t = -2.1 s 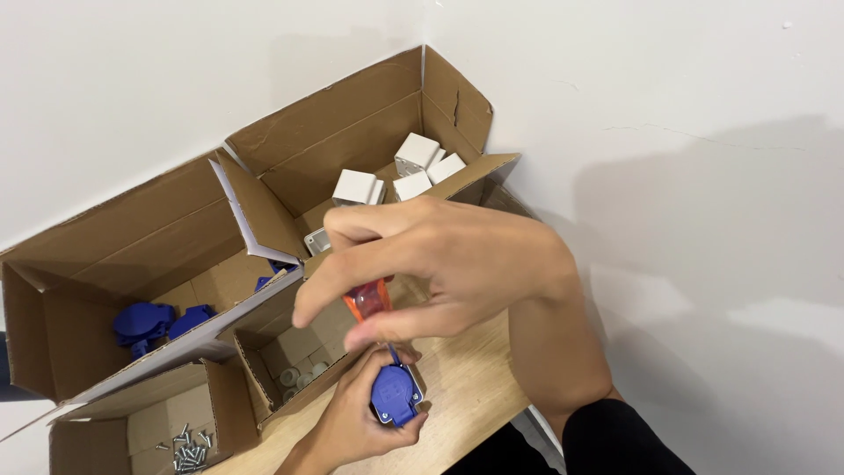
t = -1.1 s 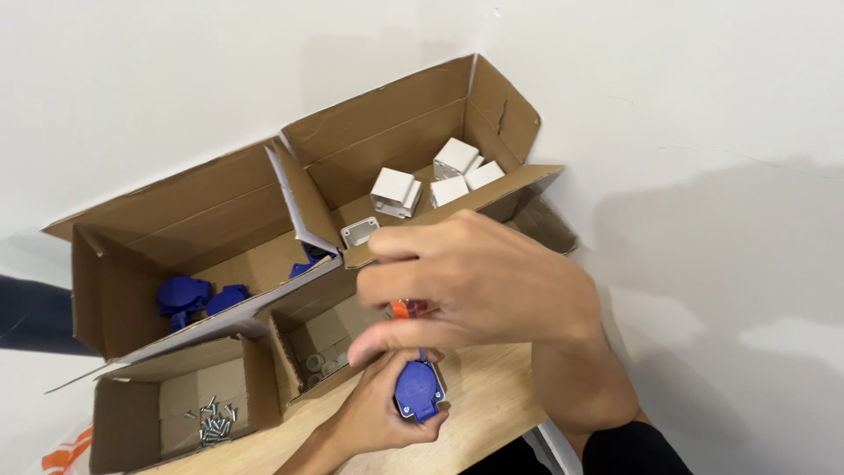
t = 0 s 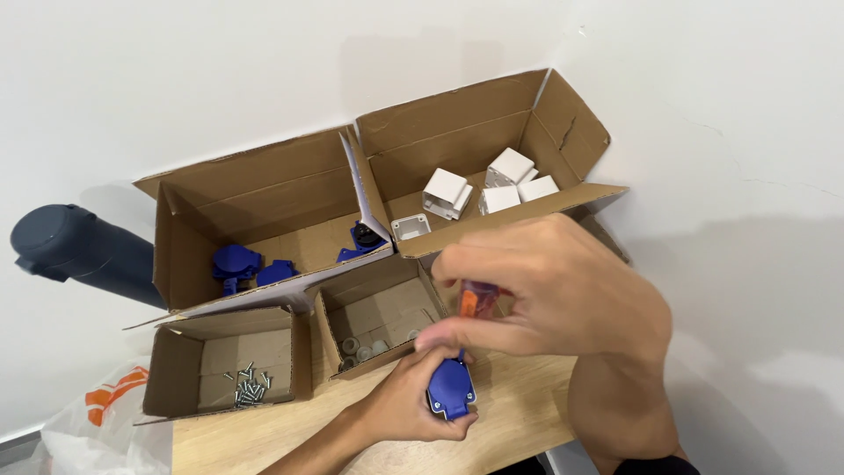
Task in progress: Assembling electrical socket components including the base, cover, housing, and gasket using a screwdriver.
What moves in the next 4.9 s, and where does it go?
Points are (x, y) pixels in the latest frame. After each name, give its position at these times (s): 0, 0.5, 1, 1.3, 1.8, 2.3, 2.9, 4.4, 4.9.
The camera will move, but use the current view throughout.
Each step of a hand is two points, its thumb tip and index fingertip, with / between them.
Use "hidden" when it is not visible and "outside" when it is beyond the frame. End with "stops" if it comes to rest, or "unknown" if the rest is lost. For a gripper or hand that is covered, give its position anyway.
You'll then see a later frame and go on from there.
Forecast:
orange-handled screwdriver: (476, 303) (480, 324) (474, 306) (459, 323) (479, 301) (457, 314) (459, 315) (493, 262) (459, 242)
right hand: (424, 346)/(457, 291) (498, 321)/(452, 308) (409, 341)/(465, 309) (479, 322)/(436, 307) (428, 340)/(462, 303) (452, 350)/(408, 291) (450, 334)/(422, 306) (474, 272)/(514, 208) (506, 264)/(510, 211)

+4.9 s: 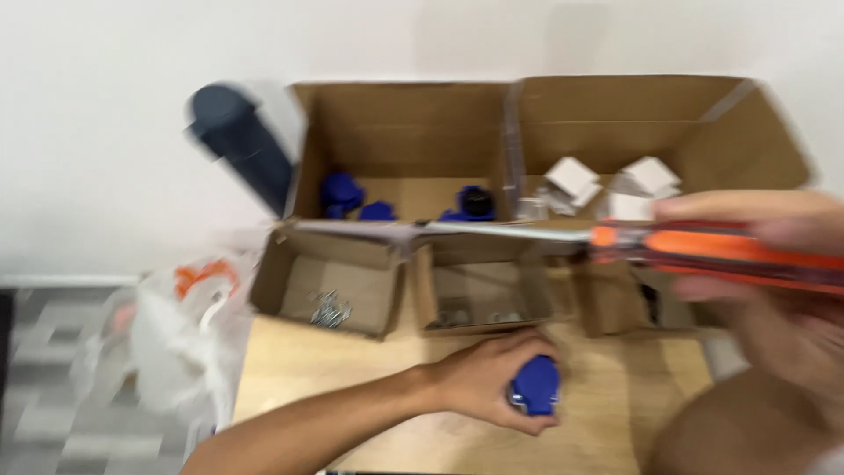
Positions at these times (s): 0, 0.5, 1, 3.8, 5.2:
orange-handled screwdriver: (646, 243) (419, 283) (358, 279) hidden (568, 332)
white socket housing with blue lid: (534, 385) (517, 388) (507, 388) (533, 390) (533, 390)
left hand: (549, 426)/(558, 361) (546, 425)/(561, 354) (541, 426)/(551, 385) (473, 244)/(468, 230) (532, 447)/(508, 373)
right hand: (704, 284)/(736, 228) (466, 299)/(454, 288) (387, 291)/(374, 273) unknown

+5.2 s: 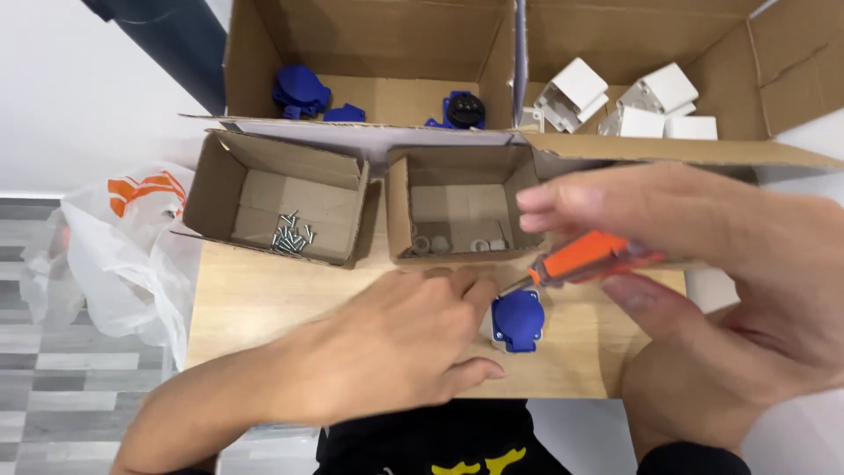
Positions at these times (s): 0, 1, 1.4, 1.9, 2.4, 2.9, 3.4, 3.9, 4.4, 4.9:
orange-handled screwdriver: (567, 261) (591, 244) (576, 249) (577, 264) (575, 281) (578, 270) (584, 273) (582, 281) (569, 270) (582, 283)
left hand: (507, 376)/(487, 303) (511, 371)/(528, 287) (509, 371)/(523, 290) stops
right hand: (616, 277)/(580, 199) (608, 265)/(600, 175) (542, 281)/(561, 207) (566, 290)/(578, 215) (624, 280)/(588, 234) (534, 296)/(565, 237) (573, 308)/(573, 221) (629, 278)/(583, 232) (568, 301)/(560, 218) (561, 331)/(568, 232)

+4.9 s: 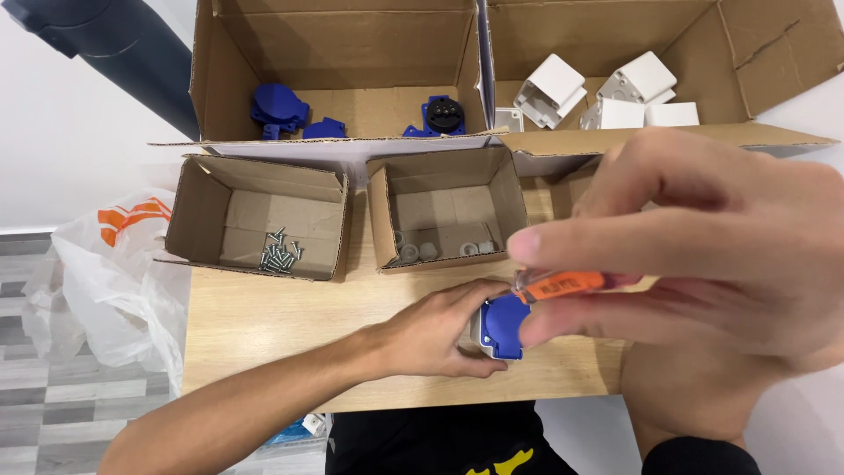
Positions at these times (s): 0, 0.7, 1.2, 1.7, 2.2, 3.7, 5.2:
orange-handled screwdriver: (551, 284) (550, 291) (524, 309) (552, 320) (582, 258) (579, 285) (547, 313)
right hand: (537, 332)/(531, 233) (528, 325)/(526, 250) (582, 307)/(548, 302) (611, 302)/(530, 280) (551, 329)/(521, 281) (605, 291)/(528, 320) (532, 369)/(564, 309)

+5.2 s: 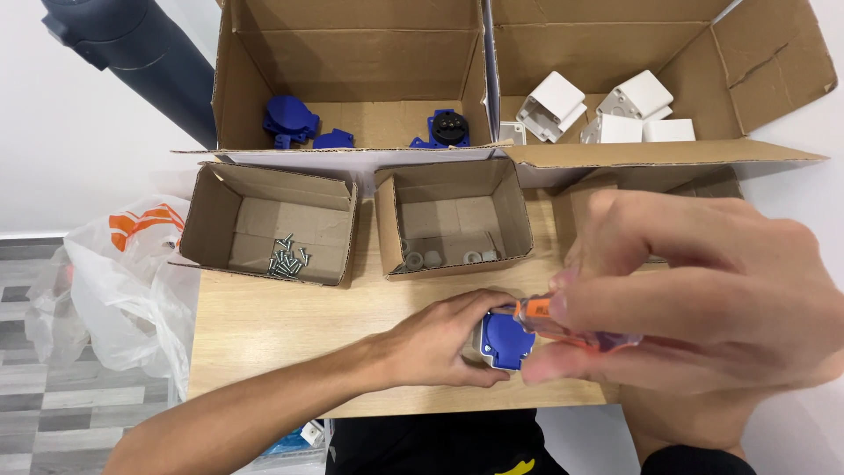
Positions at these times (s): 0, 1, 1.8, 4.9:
orange-handled screwdriver: (547, 314) (545, 274) (759, 348) hidden
white socket housing with blue lid: (504, 339) (495, 349) outside (164, 465)
left hand: (504, 381)/(518, 301) (509, 383)/(511, 294) (503, 424)/(515, 338) (186, 464)/(206, 439)
right hand: (533, 367)/(563, 311) (531, 291)/(573, 229) outside unknown

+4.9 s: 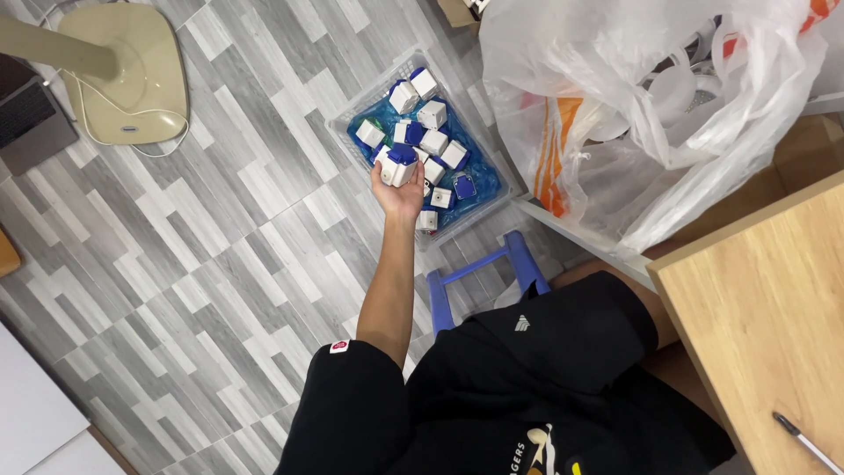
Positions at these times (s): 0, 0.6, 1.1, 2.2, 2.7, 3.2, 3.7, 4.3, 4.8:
orange-handled screwdriver: hidden hidden (833, 456) outside outside outside outside outside outside
white socket housing with blue lid: (397, 164) (382, 121) (382, 121) hidden hidden hidden hidden hidden hidden
left hand: (378, 160)/(398, 157) (375, 127)/(383, 141) (498, 171)/(502, 167) outside outside outside unknown

